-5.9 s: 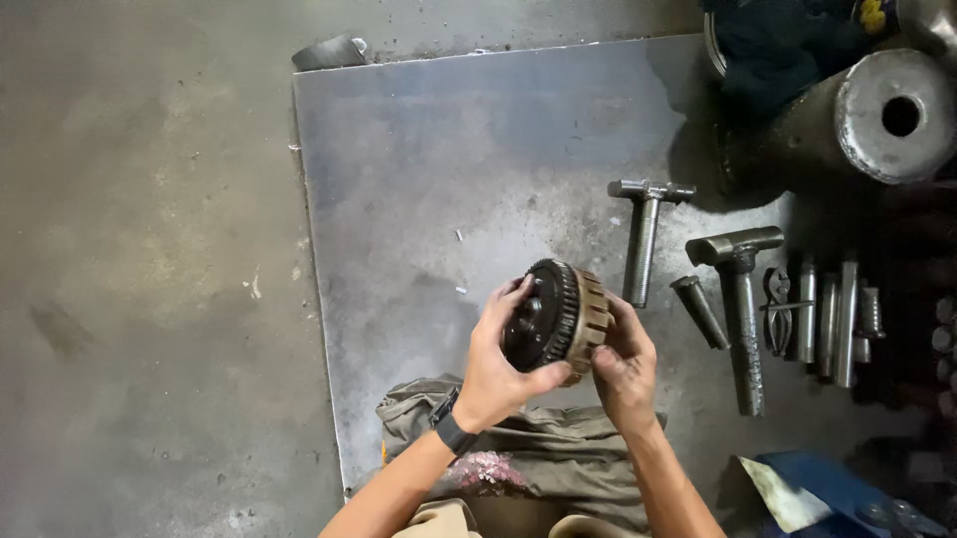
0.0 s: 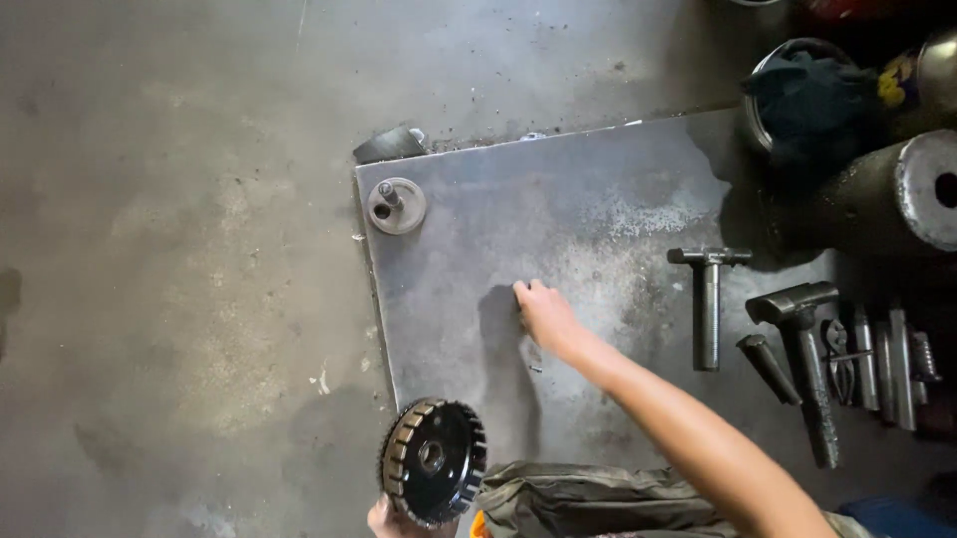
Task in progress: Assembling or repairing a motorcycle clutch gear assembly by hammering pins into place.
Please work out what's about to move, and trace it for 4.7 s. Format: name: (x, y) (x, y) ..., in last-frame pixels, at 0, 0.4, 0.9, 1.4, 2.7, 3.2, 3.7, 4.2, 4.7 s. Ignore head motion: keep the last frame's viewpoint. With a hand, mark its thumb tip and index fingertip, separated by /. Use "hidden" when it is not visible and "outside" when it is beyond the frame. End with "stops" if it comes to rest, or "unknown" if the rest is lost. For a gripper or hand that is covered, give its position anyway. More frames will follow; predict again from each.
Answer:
clutch basket with black gear: (434, 460) (454, 465) (444, 469) (436, 468) (400, 464) (405, 454) (412, 415) (462, 313) (349, 343)
olive green cloth: (598, 502) (598, 502) (598, 502) (598, 502) (599, 452) (624, 402) (602, 386) (597, 399) (533, 411)
left hand: (385, 491)/(420, 433) (405, 499)/(434, 440) (385, 495)/(414, 447) (387, 497)/(424, 447) (343, 505)/(385, 447) (345, 504)/(378, 443) outside/(417, 512) (397, 344)/(420, 317) (288, 381)/(311, 333)
right hand: (518, 309)/(522, 294) (547, 377)/(542, 368) (490, 219)/(486, 210) (744, 453)/(734, 431) (669, 381)/(665, 351) (500, 490)/(490, 480) (460, 494)/(422, 485) (506, 430)/(497, 423) (489, 246)/(482, 232)

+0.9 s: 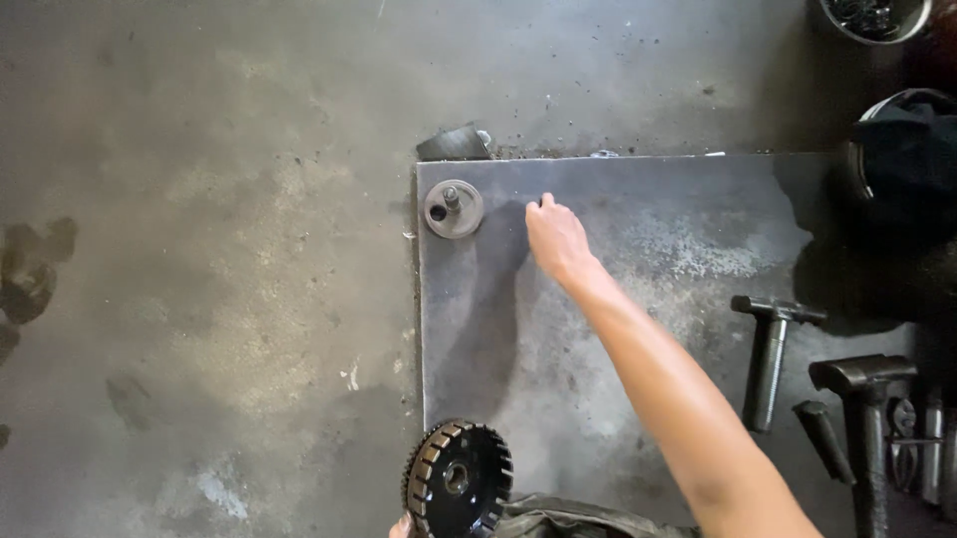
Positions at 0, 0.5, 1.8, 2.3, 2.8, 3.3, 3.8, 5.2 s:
clutch basket with black gear: (458, 478) (452, 480) (420, 474) (424, 461) (436, 421) (509, 331) (389, 343) (438, 329)
round metal anvil with post: (453, 208) (453, 208) (453, 208) (453, 208) (453, 208) (453, 208) (453, 208) (487, 216)
olive green cloth: (591, 522) (591, 522) (629, 500) (654, 442) (641, 425) (631, 435) (557, 436) (557, 436)
left hand: (396, 496)/(429, 449) (400, 502)/(443, 455) (358, 507)/(407, 452) (359, 504)/(399, 444) outside/(429, 523) (442, 356)/(466, 328) (325, 375)/(352, 327) (369, 345)/(413, 310)
right hand: (542, 231)/(540, 221) (772, 516)/(764, 491) (713, 434)/(711, 400) (510, 509)/(501, 496) (476, 514)/(439, 499) (528, 451)/(520, 443) (540, 260)/(535, 245) (501, 232)/(498, 193)

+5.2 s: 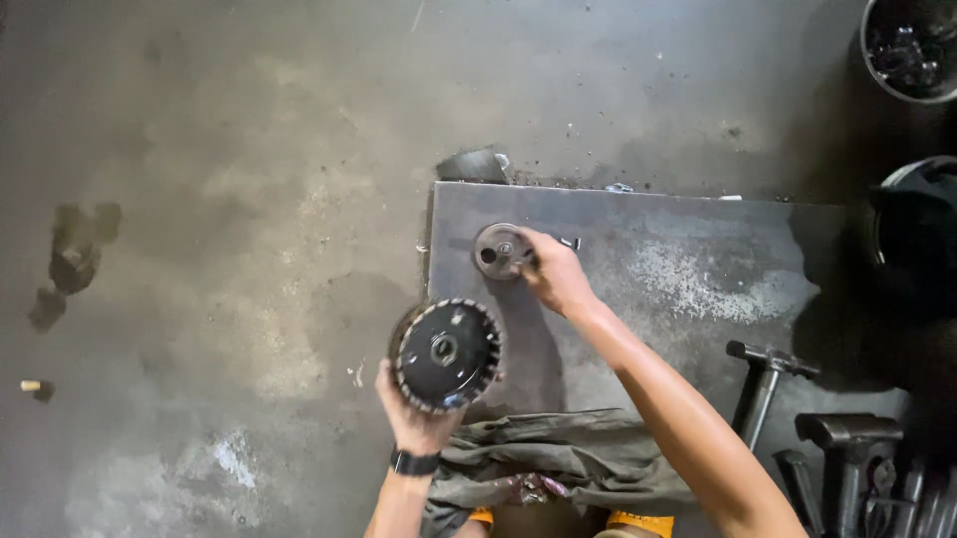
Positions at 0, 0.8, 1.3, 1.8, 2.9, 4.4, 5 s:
clutch basket with black gear: (446, 354) (510, 334) (511, 270) (511, 273) (493, 270) stops
left hand: (381, 366)/(425, 332) (537, 370)/(496, 299) (531, 309)/(498, 233) (524, 312)/(498, 236) (452, 258)/(445, 241) (464, 251)/(469, 241) (464, 253)/(467, 241)
right hand: (515, 267)/(516, 229) (541, 327)/(542, 295) (547, 265)/(533, 247) (543, 269)/(529, 248) (533, 254)/(525, 248) (528, 248)/(529, 230) (526, 254)/(524, 235)

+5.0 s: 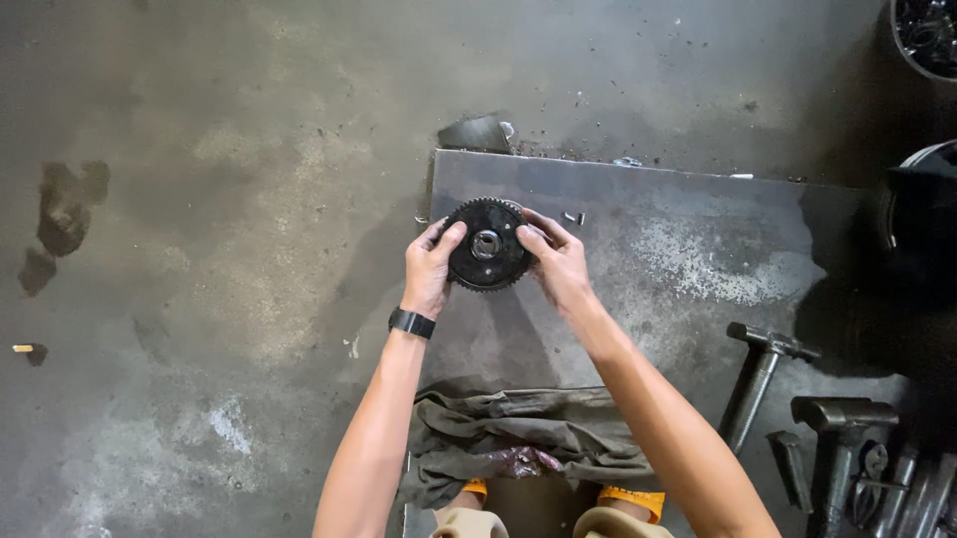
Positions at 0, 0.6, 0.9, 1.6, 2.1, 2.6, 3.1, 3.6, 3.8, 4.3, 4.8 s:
small steel T-shaped hammer: (763, 371) (763, 371) (763, 371) (763, 371) (763, 371) (763, 371) (787, 353) (748, 349) (650, 311) (539, 240) (538, 233)
left hand: (459, 227)/(463, 215) (465, 234)/(463, 218) (461, 231)/(464, 216) (460, 228)/(463, 215) (440, 228)/(460, 220) (492, 247)/(473, 220) (482, 239)/(466, 215) (478, 242)/(454, 208) (481, 245)/(451, 211) stops
right hand: (523, 230)/(521, 210) (510, 254)/(521, 212) (506, 259)/(518, 209) (503, 260)/(517, 209) (503, 260)/(516, 211) (513, 264)/(528, 215) (745, 341)/(780, 339) (724, 361)/(729, 364) (637, 309)/(650, 268) (538, 261)/(539, 233) (533, 264)/(538, 238)

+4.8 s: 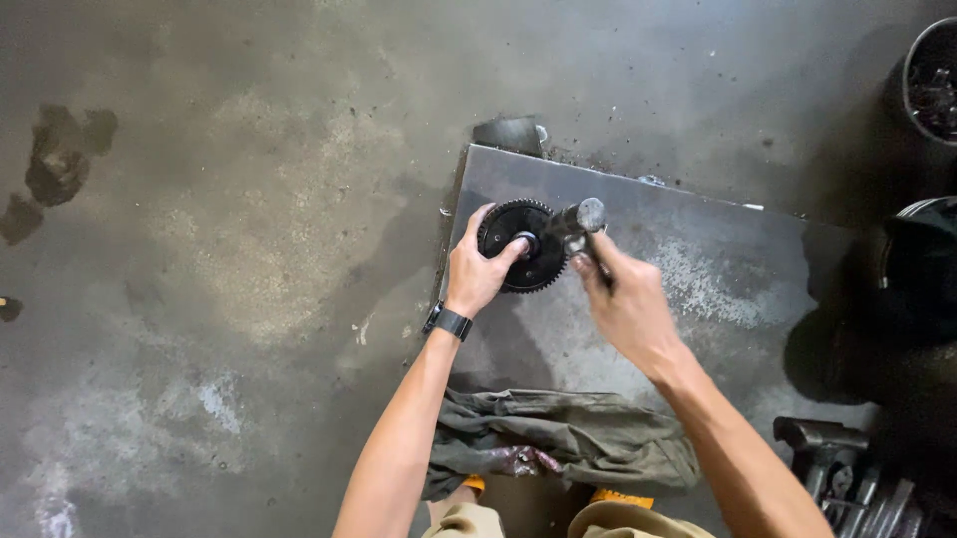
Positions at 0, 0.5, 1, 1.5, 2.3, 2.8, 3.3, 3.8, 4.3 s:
small steel T-shaped hammer: (585, 236) (656, 220) (662, 258) (617, 253) (607, 239) (718, 284) (619, 262) (584, 236) (570, 251)
right hand: (579, 267)/(584, 241) (625, 255)/(623, 237) (638, 268)/(656, 223) (625, 281)/(642, 238) (615, 262)/(608, 268) (662, 267)/(630, 274) (580, 279)/(596, 272) (598, 256)/(604, 262) (583, 277)/(601, 279)

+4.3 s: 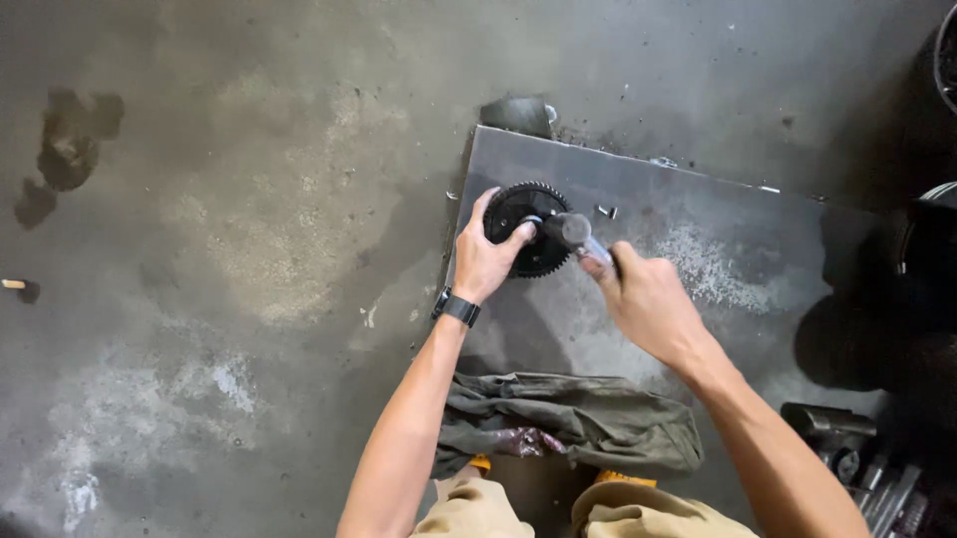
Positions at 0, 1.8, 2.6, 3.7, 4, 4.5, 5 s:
clutch basket with black gear: (528, 229) (527, 228) (533, 227) (506, 242) (484, 269) (515, 297) (516, 304)
small steel T-shaped hammer: (580, 241) (583, 240) (674, 232) (702, 288) (702, 301) stops
small silver rivet pin: (613, 212) (613, 212) (613, 212) (613, 212) (613, 212) (627, 227) (540, 350)
left hand: (529, 225)/(494, 185) (531, 226)/(497, 187) (536, 223)/(502, 186) (484, 236)/(497, 231) (458, 267)/(497, 262) (506, 300)/(555, 285) (505, 312)/(543, 315)
right hand: (593, 268)/(611, 269) (605, 262)/(621, 250) (654, 262)/(645, 250) (701, 287)/(710, 278) (630, 236)/(636, 219) (621, 238)/(632, 228) (560, 354)/(562, 335)

